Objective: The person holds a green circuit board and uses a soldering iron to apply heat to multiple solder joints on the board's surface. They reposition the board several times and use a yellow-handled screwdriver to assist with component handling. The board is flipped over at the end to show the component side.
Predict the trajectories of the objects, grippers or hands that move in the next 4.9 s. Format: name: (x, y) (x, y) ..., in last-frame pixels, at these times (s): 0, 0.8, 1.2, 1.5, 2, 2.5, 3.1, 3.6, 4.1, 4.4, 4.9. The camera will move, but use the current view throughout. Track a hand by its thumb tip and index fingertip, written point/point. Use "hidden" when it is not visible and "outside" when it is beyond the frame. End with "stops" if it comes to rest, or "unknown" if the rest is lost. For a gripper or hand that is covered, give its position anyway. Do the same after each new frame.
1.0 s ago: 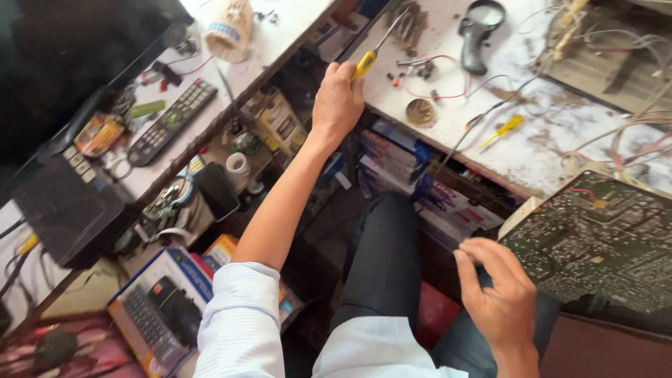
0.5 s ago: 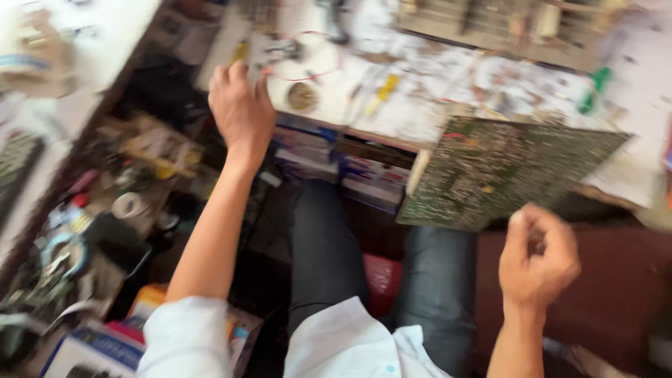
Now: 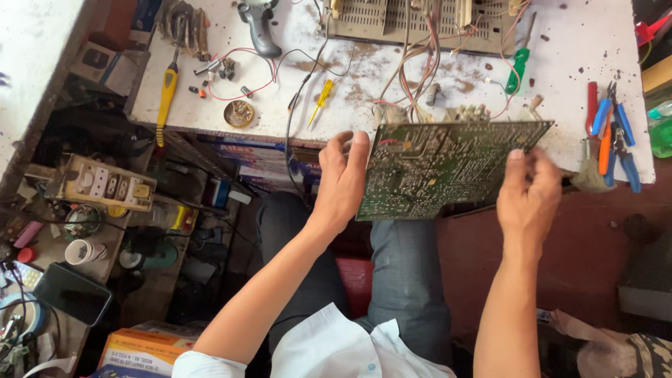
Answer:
green circuit board: (441, 168) (454, 166) (448, 163) (449, 169) (464, 182) (488, 138) (471, 166) (469, 153) (464, 156) (488, 172) (481, 151)
small dark cylindrical component: (433, 94) (433, 94) (513, 80) (553, 120) (550, 127) stops
black power cord: hidden hidden hidden hidden hidden (380, 178) (380, 178) (380, 178) (380, 178) (367, 172) (328, 63)
left hand: (361, 140)/(349, 133) (370, 145)/(373, 149) (376, 145)/(385, 161) (386, 140)/(391, 144) (379, 129)/(398, 143) (374, 135)/(364, 89) (406, 226)/(405, 155) (450, 240)/(434, 176) (395, 223)/(365, 186) (392, 184)/(395, 195) (330, 58)/(351, 61)
right hand: (516, 154)/(528, 149) (469, 102)/(462, 85) (511, 95)/(519, 83) (570, 120)/(580, 117) (566, 178)/(540, 193) (659, 199)/(585, 127) (577, 198)/(555, 147) (594, 171)/(626, 143) (480, 217)/(489, 139) (515, 212)/(532, 141) (484, 227)/(517, 144)

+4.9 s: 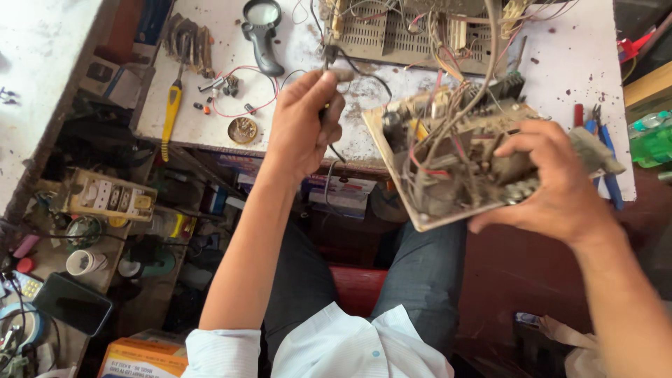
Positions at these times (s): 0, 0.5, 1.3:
green circuit board: (472, 158) (426, 126) (420, 131)
left hand: (332, 75)/(350, 77) (340, 87)/(352, 79) (400, 228)/(394, 208)
right hand: (479, 230)/(506, 151) (393, 190)/(433, 147) (582, 245)/(579, 246)

